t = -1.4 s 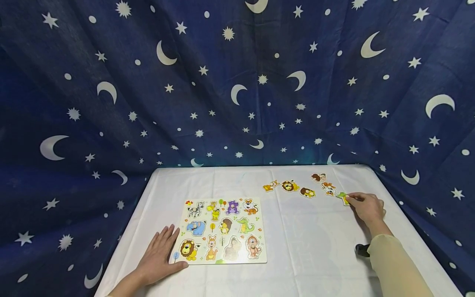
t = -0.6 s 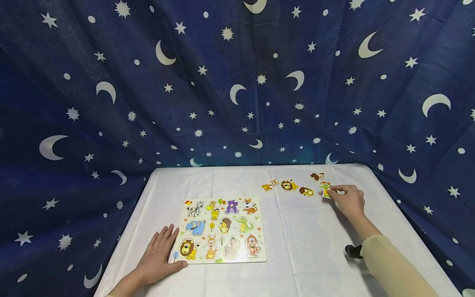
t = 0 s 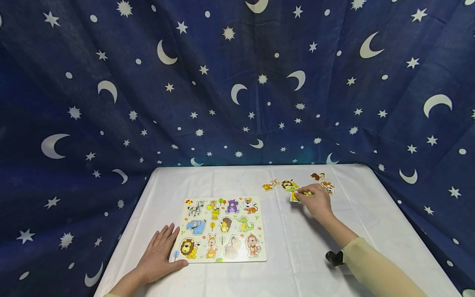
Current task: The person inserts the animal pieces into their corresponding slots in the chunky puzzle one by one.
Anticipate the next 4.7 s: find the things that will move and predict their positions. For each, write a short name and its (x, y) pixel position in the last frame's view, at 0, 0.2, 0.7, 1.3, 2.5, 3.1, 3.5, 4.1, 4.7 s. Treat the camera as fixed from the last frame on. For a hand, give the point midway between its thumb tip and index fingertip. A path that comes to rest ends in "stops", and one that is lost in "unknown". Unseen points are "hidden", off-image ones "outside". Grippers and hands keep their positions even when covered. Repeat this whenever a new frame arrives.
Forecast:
green crocodile puzzle piece: (295, 195) (284, 197) (264, 204) (249, 216) (245, 224) stops
right hand: (299, 194) (288, 197) (267, 205) (252, 218) (247, 226) stops

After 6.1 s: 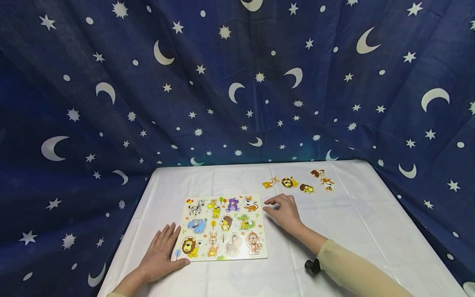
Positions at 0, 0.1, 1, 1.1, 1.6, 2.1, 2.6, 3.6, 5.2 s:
right hand: (266, 208) (269, 206) (309, 188) stops

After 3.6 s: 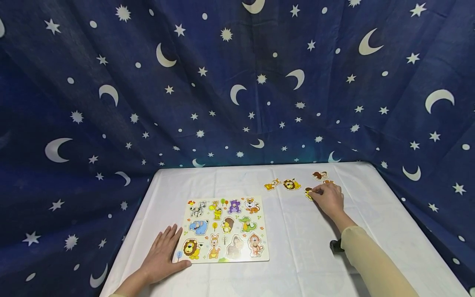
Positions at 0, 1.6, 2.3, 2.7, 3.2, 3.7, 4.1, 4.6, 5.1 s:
brown hedgehog puzzle piece: (310, 192) (309, 192) (309, 192) (301, 191) (283, 194) (265, 200) (252, 206) (240, 213) (231, 220)
right hand: (315, 194) (314, 192) (314, 192) (305, 190) (286, 193) (268, 200) (255, 206) (242, 213) (231, 220)

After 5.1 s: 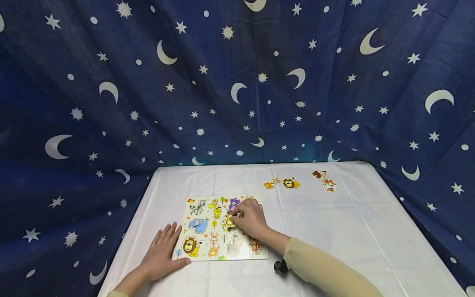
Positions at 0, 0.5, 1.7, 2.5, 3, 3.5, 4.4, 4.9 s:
right hand: (231, 219) (228, 222) (228, 224) (228, 224) (228, 224) (232, 218) (263, 195) (285, 186)

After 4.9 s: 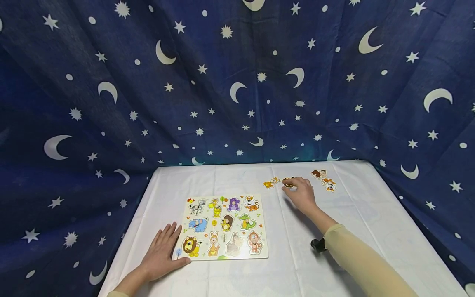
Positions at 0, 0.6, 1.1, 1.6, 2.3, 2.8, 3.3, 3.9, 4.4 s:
right hand: (285, 186) (298, 182) stops

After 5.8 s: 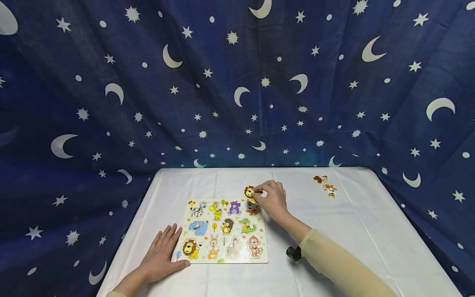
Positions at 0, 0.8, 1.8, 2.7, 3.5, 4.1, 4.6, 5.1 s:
yellow lion puzzle piece: (252, 194) (218, 215) (193, 242) (189, 248) stops
right hand: (254, 194) (219, 215) (194, 243) (190, 249) (191, 250) (192, 244) (207, 224) (223, 209)

